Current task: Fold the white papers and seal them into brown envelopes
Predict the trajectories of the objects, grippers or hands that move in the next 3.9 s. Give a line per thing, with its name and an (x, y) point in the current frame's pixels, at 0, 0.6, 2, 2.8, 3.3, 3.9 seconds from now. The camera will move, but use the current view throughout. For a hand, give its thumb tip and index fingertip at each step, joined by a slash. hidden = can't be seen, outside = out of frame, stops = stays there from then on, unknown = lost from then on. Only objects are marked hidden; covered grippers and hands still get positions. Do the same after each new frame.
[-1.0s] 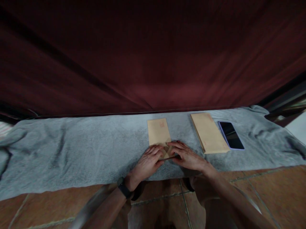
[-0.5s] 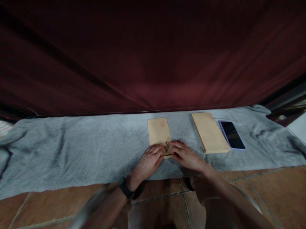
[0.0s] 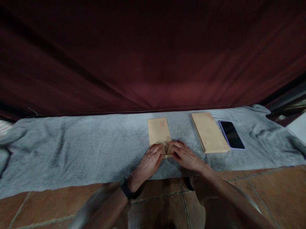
left hand: (161, 156)/(164, 155) (160, 159)/(170, 156) (168, 177)/(168, 160) (168, 176)/(166, 160) (164, 175)/(159, 159) (162, 173)/(163, 158)
right hand: (174, 155)/(172, 156) (173, 155)/(172, 155) (168, 174)/(164, 159) (168, 172)/(165, 158) (172, 169)/(170, 156) (163, 172)/(161, 157)

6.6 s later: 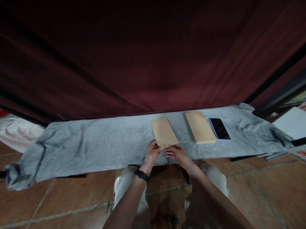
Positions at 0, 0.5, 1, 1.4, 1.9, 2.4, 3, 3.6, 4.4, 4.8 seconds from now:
brown envelope with red stamp mark: (164, 132) (162, 132) (161, 132) (161, 132) (161, 133) (161, 132) (161, 132) (162, 132) (154, 126) (154, 134)
left hand: (164, 147)/(160, 141) (157, 148)/(155, 141) (159, 152)/(162, 145) (163, 158)/(163, 147) (166, 159)/(163, 148) (165, 159)/(162, 149) (159, 155)/(160, 149) (159, 150)/(160, 145) (157, 137)/(157, 135) (159, 143)/(157, 142)
right hand: (169, 147)/(167, 149) (166, 152)/(162, 144) (166, 157)/(161, 148) (168, 157)/(162, 148) (171, 156)/(167, 147) (170, 153)/(167, 145) (174, 149)/(170, 143) (173, 142)/(171, 141) (170, 139)/(168, 136) (163, 146)/(164, 144)

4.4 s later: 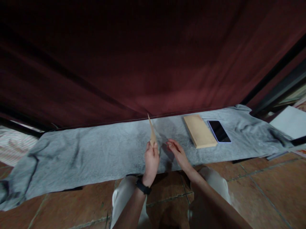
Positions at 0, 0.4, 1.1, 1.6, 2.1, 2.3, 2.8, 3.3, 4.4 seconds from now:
brown envelope with red stamp mark: (153, 132) (153, 140) (157, 140) stops
left hand: (156, 144)/(156, 141) (158, 149)/(157, 149) (156, 153)/(152, 154) (155, 155)/(152, 151) (153, 156)/(153, 150) (164, 162)/(162, 150) (165, 169)/(158, 154) (161, 171)/(154, 156) (157, 167)/(154, 158)
right hand: (170, 145)/(167, 142) (163, 152)/(163, 151) (170, 154)/(166, 149) (161, 166)/(158, 154) (162, 164)/(159, 153) (164, 164)/(159, 153) (164, 165)/(162, 152) (168, 165)/(167, 152) (167, 166)/(163, 156)

